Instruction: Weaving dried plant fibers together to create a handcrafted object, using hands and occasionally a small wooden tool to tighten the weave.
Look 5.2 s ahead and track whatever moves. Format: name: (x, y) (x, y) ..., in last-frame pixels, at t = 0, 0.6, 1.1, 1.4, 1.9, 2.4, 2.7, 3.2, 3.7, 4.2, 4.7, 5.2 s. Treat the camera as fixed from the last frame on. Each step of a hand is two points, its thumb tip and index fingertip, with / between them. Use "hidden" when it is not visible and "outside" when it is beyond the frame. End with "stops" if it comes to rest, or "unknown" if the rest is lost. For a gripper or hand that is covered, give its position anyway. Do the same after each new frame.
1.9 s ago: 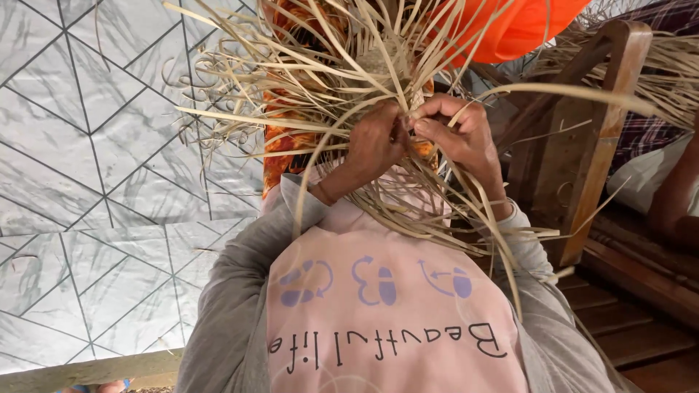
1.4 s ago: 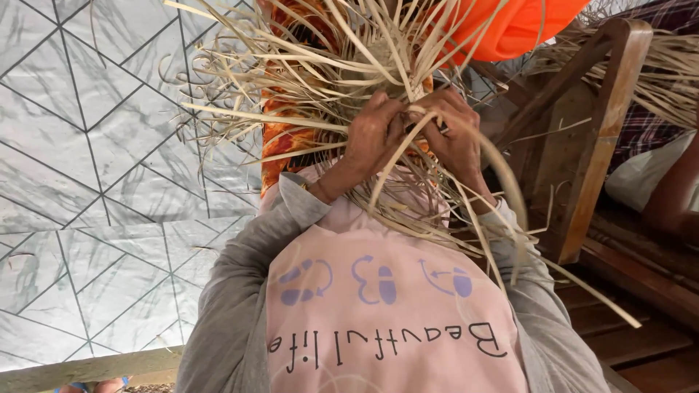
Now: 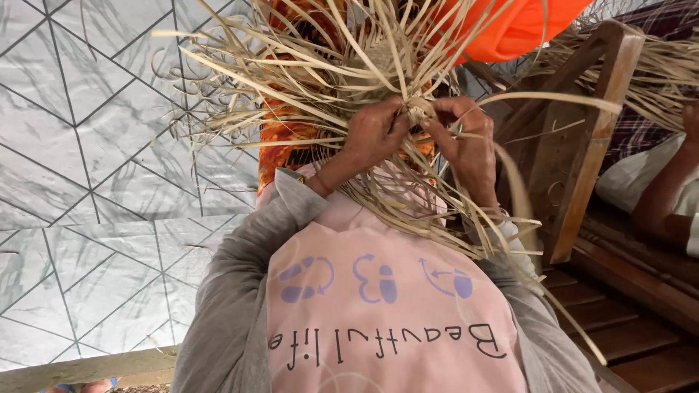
woven dried-fiber piece with loose strands: (391, 85) (389, 84) (387, 80) (382, 81) (386, 76) (382, 78) (380, 77) (385, 73) (377, 65) (381, 70) (378, 81) (380, 86)
flat wooden stick tool: hidden hidden hidden hidden hidden hidden hidden hidden (492, 87) (626, 54) (416, 111) (467, 54)
left hand: (402, 117)/(402, 121) (405, 117)/(403, 118) (402, 109)/(401, 116) (407, 109)/(408, 116) (416, 113)/(409, 112) (400, 101)/(403, 96) (405, 103)/(404, 103) (413, 100)/(411, 99) (396, 55)/(395, 62) (421, 94)/(419, 92) (416, 130)/(412, 119) (423, 119)/(416, 126)
right hand: (420, 121)/(427, 106) (435, 143)/(425, 150) (517, 110)/(473, 111) (406, 117)/(414, 112) (447, 155)/(449, 152) (432, 86)/(429, 78) (412, 71)/(416, 77) (441, 104)/(441, 96) (540, 143)/(528, 134) (503, 98)/(491, 92) (413, 116)/(421, 100) (439, 81)/(444, 103)

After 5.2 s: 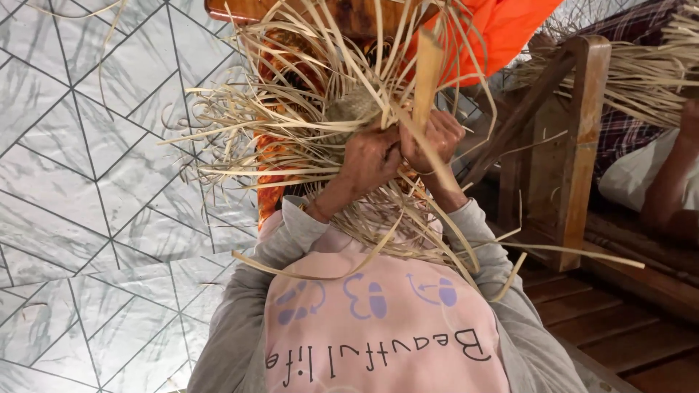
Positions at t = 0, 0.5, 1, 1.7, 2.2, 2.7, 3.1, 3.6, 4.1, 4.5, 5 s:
woven dried-fiber piece with loose strands: (363, 118) (363, 117) (364, 116) (366, 124) (366, 126) (372, 111) (360, 120) (365, 109) (353, 109) (359, 104) (359, 99)
flat wooden stick tool: (426, 85) (515, 55) (611, 35) (606, 78) (608, 31) (644, 53) (471, 80) (441, 64) (302, 100) (318, 133) (319, 143)
left hand: (399, 145)/(394, 152) (401, 144)/(402, 148) (400, 148)/(398, 154) (479, 164)/(473, 167) (423, 199)/(425, 216) (297, 159)/(304, 166) (243, 154)/(191, 125) (372, 108)/(364, 118) (381, 136)/(380, 145) (386, 133)/(375, 142) (386, 129)/(385, 140)
right hand: (405, 111)/(414, 130) (482, 69)/(474, 97) (595, 27)/(576, 54) (500, 116)/(492, 138) (559, 38)/(538, 61) (582, 69)/(552, 91) (451, 114)/(453, 132) (430, 102)/(440, 100) (348, 115)/(367, 103) (353, 144)/(368, 126) (355, 120)/(374, 116)

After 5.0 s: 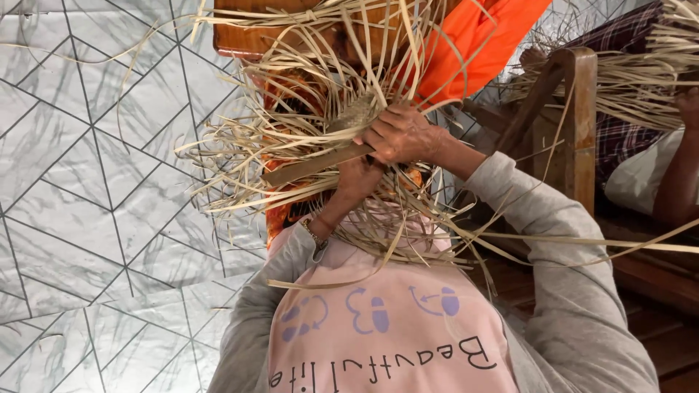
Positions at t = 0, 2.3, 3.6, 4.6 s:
woven dried-fiber piece with loose strands: (358, 120) (363, 130) stops
left hand: (385, 147)/(385, 157) (371, 150)/(357, 169) (360, 148)/(360, 158) (367, 150)/(373, 158)

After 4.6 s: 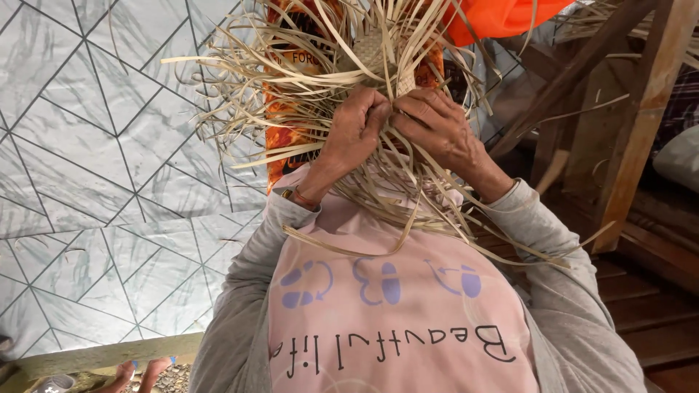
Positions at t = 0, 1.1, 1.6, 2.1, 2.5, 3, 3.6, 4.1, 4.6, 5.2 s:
woven dried-fiber piece with loose strands: (382, 72) (377, 66) (380, 69) (389, 72) (393, 68) (386, 71) (384, 73) (396, 69) (417, 53) (419, 58)
left hand: (380, 97)/(387, 108) (384, 108)/(393, 105) (395, 98)/(398, 100) (401, 98)/(404, 98) (409, 118)/(405, 114) (398, 108)/(405, 106) (400, 102)/(402, 106) (411, 102)/(403, 111) (416, 103)/(394, 105) (414, 90)/(404, 102)
right hand: (391, 124)/(391, 120) (403, 82)/(399, 79) (404, 131)/(402, 127) (414, 131)/(419, 131) (408, 89)/(402, 95) (415, 101)/(408, 94) (424, 124)/(419, 125) (438, 99)/(432, 103) (457, 99)/(466, 70) (435, 95)/(429, 80)

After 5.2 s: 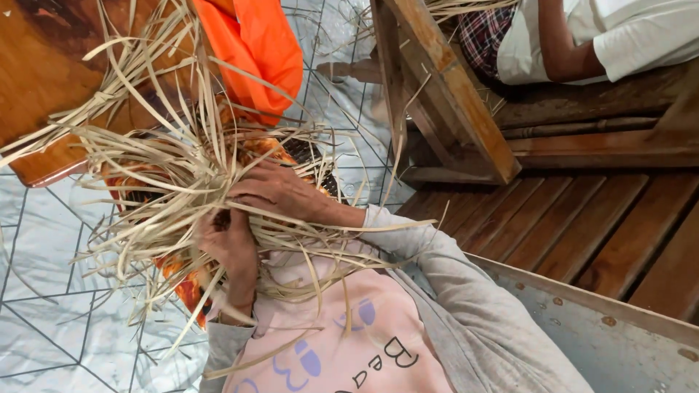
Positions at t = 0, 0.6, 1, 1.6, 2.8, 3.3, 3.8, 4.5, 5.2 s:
woven dried-fiber piece with loose strands: (213, 180) (206, 186) (203, 191) (208, 182) (196, 188) (192, 189) (192, 196) (184, 203) (183, 203)
flat wooden stick tool: hidden hidden hidden hidden (301, 162) (383, 87) (258, 138) (205, 184) (211, 108)
left hand: (239, 195)/(237, 208) (234, 195)/(239, 212) (223, 193)/(231, 204) (232, 194)/(229, 202) (232, 186)/(228, 189) (233, 185)/(228, 194) (238, 188)/(237, 197) (231, 196)/(234, 205) (226, 195)/(232, 206)
right hand: (238, 200)/(224, 195) (243, 219)/(247, 211) (262, 201)/(262, 207) (277, 181)/(271, 173) (323, 168)/(312, 157) (356, 141)/(360, 165) (259, 203)/(257, 198) (215, 194)/(230, 186) (228, 138)/(253, 145)

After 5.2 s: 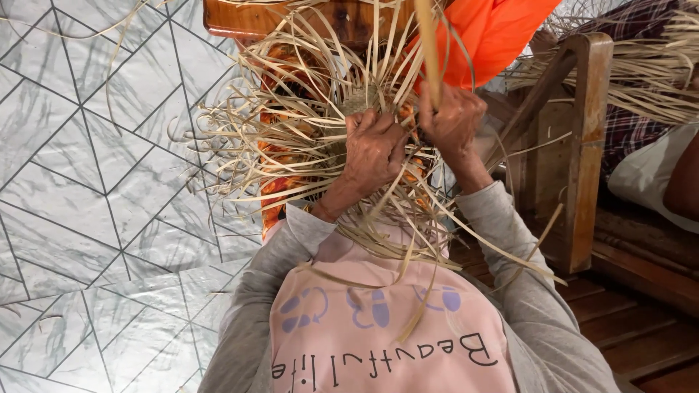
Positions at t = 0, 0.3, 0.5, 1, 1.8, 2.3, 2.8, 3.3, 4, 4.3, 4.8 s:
flat wooden stick tool: (429, 52) (493, 47) (523, 45) (490, 93) (527, 51) (664, 51) (463, 130) (531, 56) (481, 108) (451, 136) (434, 137)
left hand: (405, 131)/(398, 142) (400, 137)/(399, 140) (409, 129)/(404, 123) (461, 138)/(453, 146) (440, 160)/(429, 178) (416, 180)/(408, 197) (432, 163)/(425, 174) (421, 174)/(413, 193) (313, 146)/(297, 144) (305, 135)/(268, 116) (373, 135)/(367, 142)
right hand: (424, 85)/(433, 104) (483, 70)/(480, 91) (504, 67)/(506, 97) (473, 111)/(476, 112) (500, 64)/(493, 95) (626, 60)/(601, 96) (423, 140)/(431, 152) (487, 73)/(481, 101) (488, 139)/(484, 133) (468, 152)/(464, 144) (445, 159)/(447, 139)

